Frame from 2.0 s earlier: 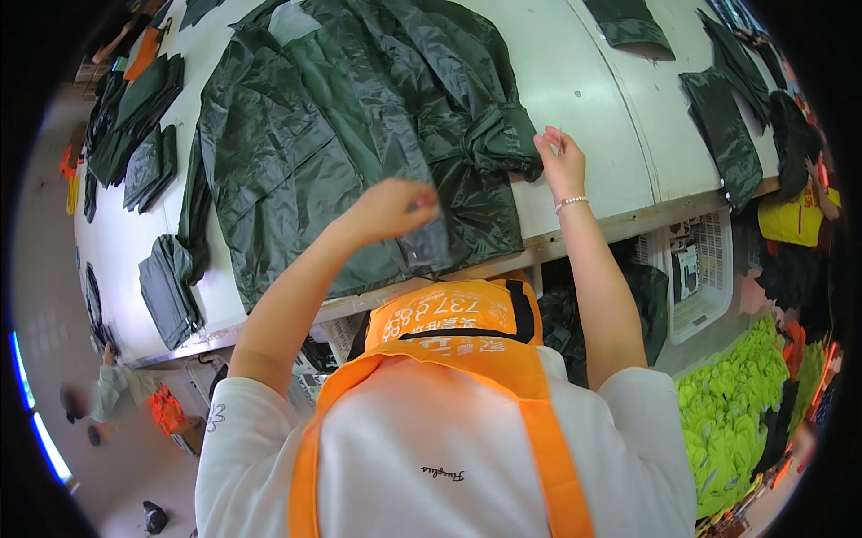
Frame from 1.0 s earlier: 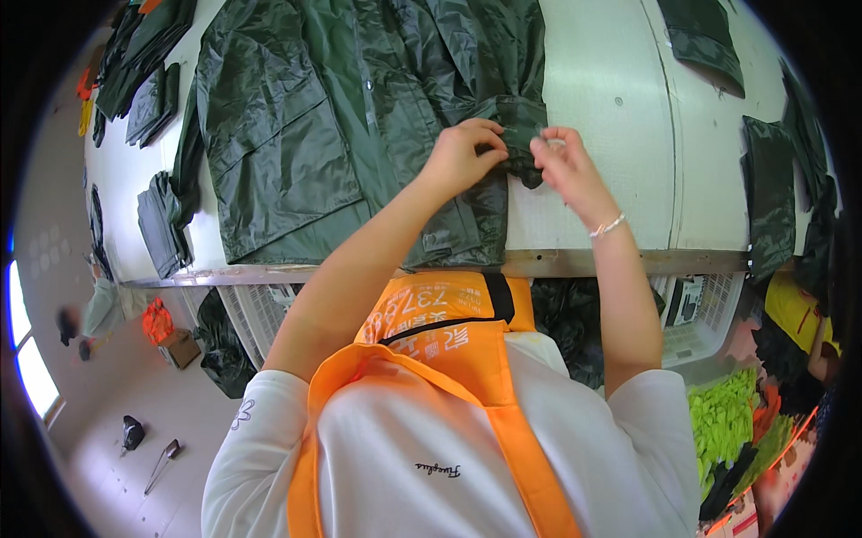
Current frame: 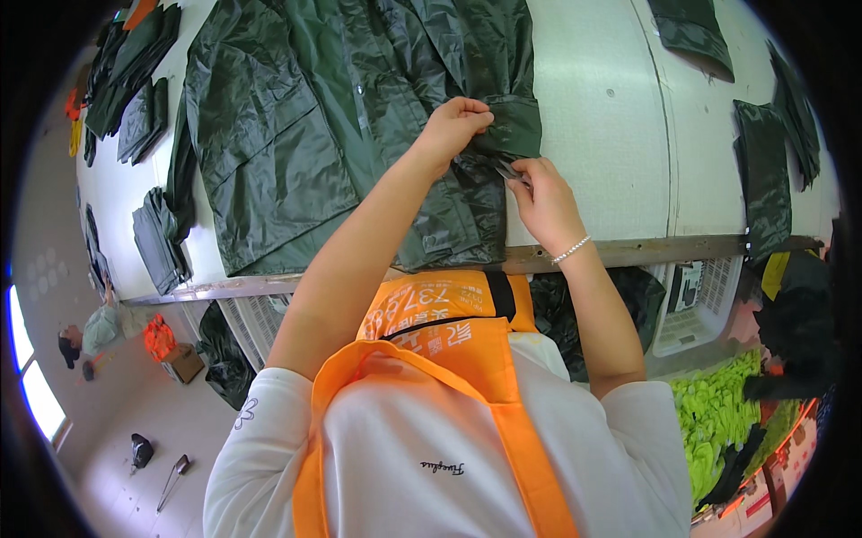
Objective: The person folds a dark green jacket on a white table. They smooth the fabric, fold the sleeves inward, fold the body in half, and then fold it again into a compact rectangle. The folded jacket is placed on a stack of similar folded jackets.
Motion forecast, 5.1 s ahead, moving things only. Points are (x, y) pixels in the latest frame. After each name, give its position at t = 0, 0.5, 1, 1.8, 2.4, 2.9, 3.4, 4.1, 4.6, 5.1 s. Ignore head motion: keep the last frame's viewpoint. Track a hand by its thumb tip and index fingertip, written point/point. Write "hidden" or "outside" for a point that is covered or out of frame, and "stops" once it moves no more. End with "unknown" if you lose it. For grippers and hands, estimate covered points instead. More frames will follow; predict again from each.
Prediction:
small thread snips: (512, 174) (513, 172) (516, 170) (535, 125) (521, 111) (511, 114) (545, 118) hidden hidden hidden
left hand: (493, 112)/(489, 110) (505, 138)/(493, 142) (499, 109)/(497, 119) (496, 97)/(489, 108) (493, 108)/(490, 122) (487, 121)/(484, 133) (344, 315)/(334, 309) (532, 150)/(515, 119) (463, 168)/(455, 150) (513, 195)/(519, 184)
right hand: (512, 181)/(518, 172) (512, 182)/(516, 170) (515, 180)/(519, 168) (536, 132)/(539, 119) (522, 118)/(522, 106) (514, 120)/(512, 110) (522, 126)/(525, 96) (569, 93)/(582, 107) (606, 148)/(623, 162) (595, 203)/(614, 209)

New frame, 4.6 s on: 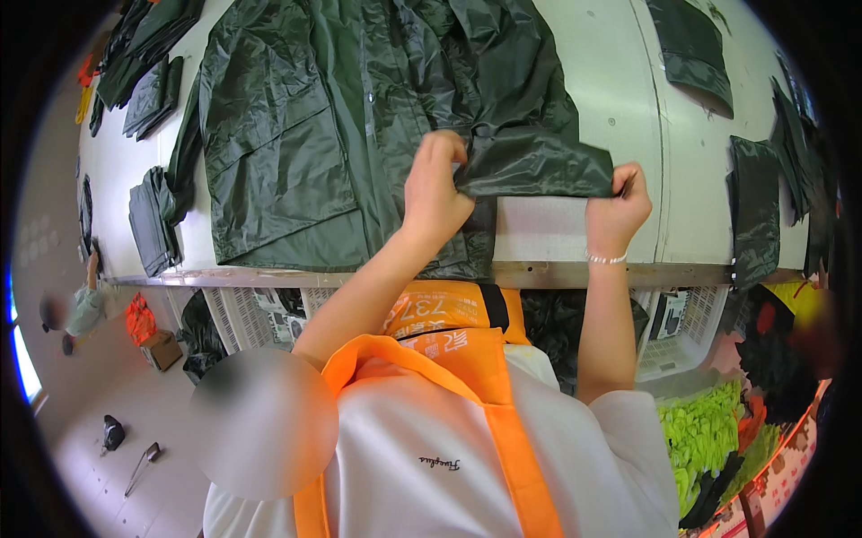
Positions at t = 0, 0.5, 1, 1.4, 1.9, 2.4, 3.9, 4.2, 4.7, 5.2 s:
dark green jacket: (366, 121) (371, 124) (371, 126) (345, 130) (332, 114) (277, 124) (259, 127) (259, 126) (272, 129) (269, 133)
small thread snips: hidden hidden (567, 223) (565, 213) (304, 185) (197, 190) (185, 202) (193, 191) (209, 191) (220, 181)
left hand: (462, 182)/(457, 163) (509, 210)/(516, 199) (516, 215)/(513, 211) (518, 250)/(521, 207) (174, 205)/(168, 212) (211, 231)/(217, 231) (181, 194)/(193, 190) (180, 189)/(191, 184) (200, 219)/(209, 220) (189, 224)/(196, 228)
right hand: (600, 173)/(615, 187) (585, 223)/(603, 230) (553, 227)/(566, 218) (551, 222)/(563, 200) (310, 233)/(311, 228) (196, 209)/(191, 192) (184, 207)/(188, 200) (189, 199)/(192, 186) (204, 204)/(207, 197) (214, 192)/(218, 187)

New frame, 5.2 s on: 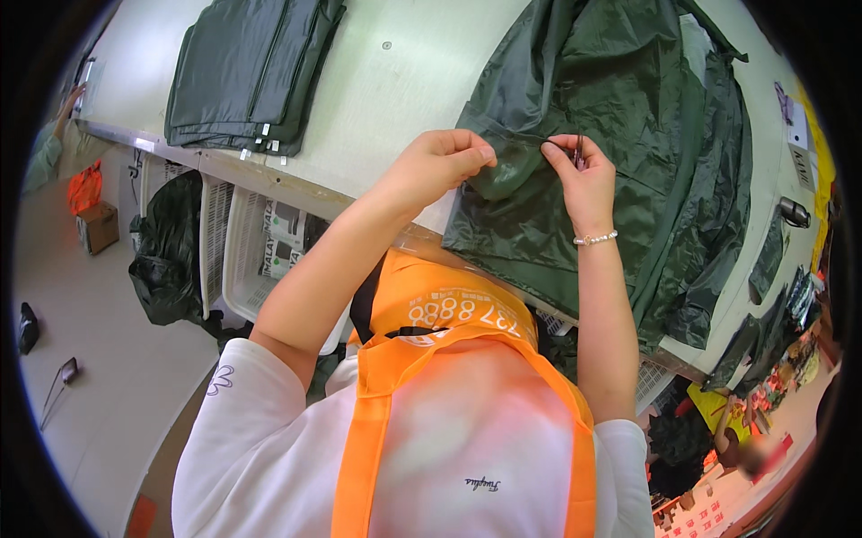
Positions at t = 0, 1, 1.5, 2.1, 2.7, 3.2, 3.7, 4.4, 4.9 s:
dark green jacket: (630, 155) (616, 158) (609, 157) (616, 162) (611, 168) (617, 167) (601, 165) (631, 165) (654, 169)
small thread snips: (579, 152) (512, 129) (500, 164) (499, 155) (495, 161) (494, 151) (529, 165) (525, 168) (521, 172)
left hand: (492, 154)/(491, 166) (494, 140)/(498, 153) (513, 90)/(524, 103) (518, 94)/(529, 108) (490, 95)/(505, 110) (496, 79)/(512, 95) (339, 306)/(330, 307) (484, 55)/(509, 84) (495, 86)/(489, 81)
right hand: (544, 144)/(550, 143) (513, 142)/(526, 136) (499, 179)/(510, 162) (501, 167)/(512, 158) (498, 176)/(507, 163) (495, 162)/(504, 154) (509, 165)/(534, 135) (565, 114)/(583, 119) (489, 171)/(515, 163)

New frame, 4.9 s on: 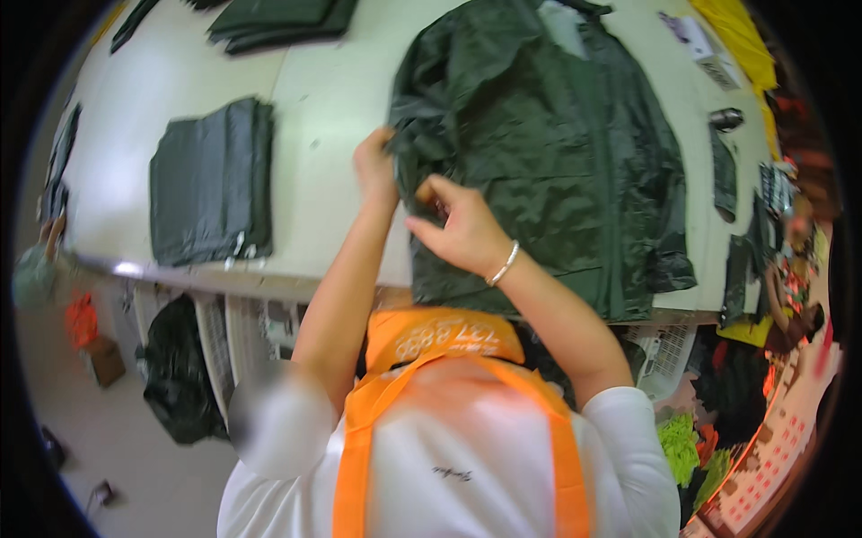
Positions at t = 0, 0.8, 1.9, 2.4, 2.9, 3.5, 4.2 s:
dark green jacket: (552, 155) (540, 166) (547, 174) (549, 165) (586, 184) (586, 190) (583, 191)
small thread snips: (439, 207) (525, 223) (522, 266) (503, 255) (708, 250) (711, 238) (720, 254)
left hand: (405, 148)/(399, 146) (325, 181)/(324, 193) (418, 224)/(416, 221) (293, 221)/(287, 209) (500, 289)/(505, 295) (564, 242)/(548, 242) (545, 222)/(540, 224)
right hand: (415, 216)/(432, 202) (493, 224)/(504, 219) (503, 253)/(516, 249) (494, 269)/(506, 248) (692, 249)/(700, 243) (702, 237)/(717, 238) (624, 254)/(627, 242)

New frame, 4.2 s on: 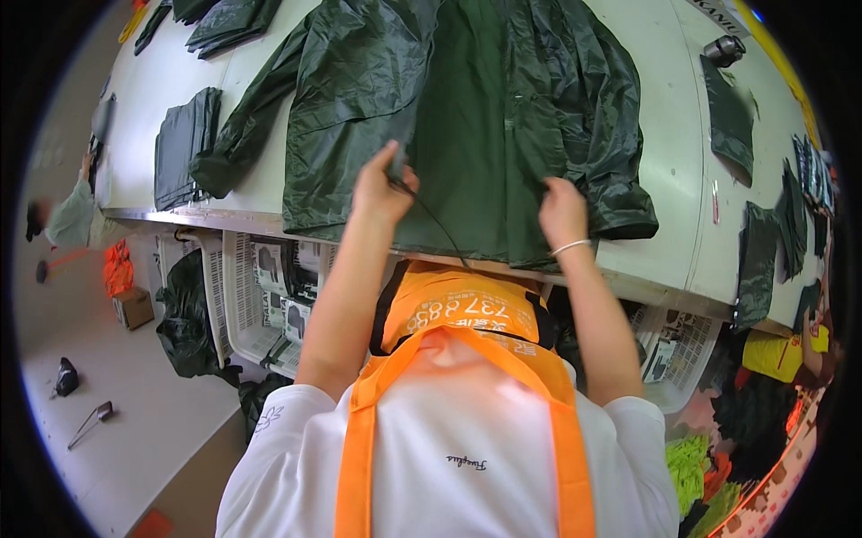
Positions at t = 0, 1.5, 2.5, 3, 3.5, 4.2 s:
dark green jacket: (465, 114) (464, 138) (463, 138) (463, 138) (462, 143) (469, 143)
left hand: (382, 141)/(384, 146) (465, 200)/(478, 205) (483, 211)/(484, 219) (484, 211)/(477, 219) (469, 212)/(463, 217) (474, 228)/(471, 240)
right hand: (547, 194)/(555, 179) (453, 224)/(472, 198) (486, 223)/(485, 227) (473, 229)/(472, 240) (482, 249)/(481, 255) (478, 251)/(476, 257)

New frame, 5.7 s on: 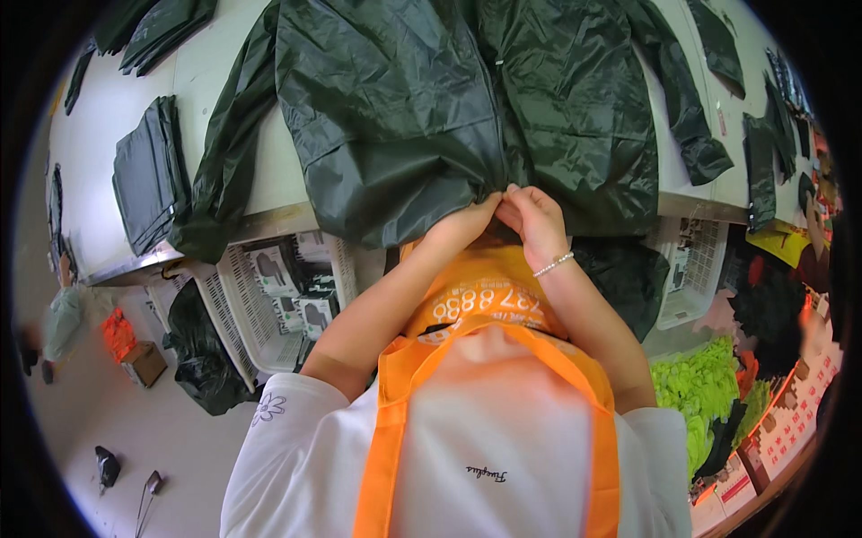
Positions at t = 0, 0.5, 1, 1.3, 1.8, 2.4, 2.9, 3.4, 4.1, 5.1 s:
dark green jacket: (474, 87) (468, 90) (456, 71) (462, 71) (474, 80) (462, 69) (463, 61) (464, 67) (446, 43) (452, 22)
left hand: (478, 214)/(481, 200) (493, 257)/(472, 253) (496, 245)/(466, 260) (494, 100)/(458, 55) (485, 97)/(455, 56) (493, 108)/(461, 66) (491, 107)/(459, 65) (501, 149)/(474, 107) (256, 9)/(250, 31) outside
right hand: (508, 188)/(510, 203) (490, 45)/(485, 41) (475, 37)/(476, 35) (487, 27)/(482, 25) (533, 34)/(532, 27) (483, 62)/(480, 46) (479, 62)/(480, 57) outside outside outside

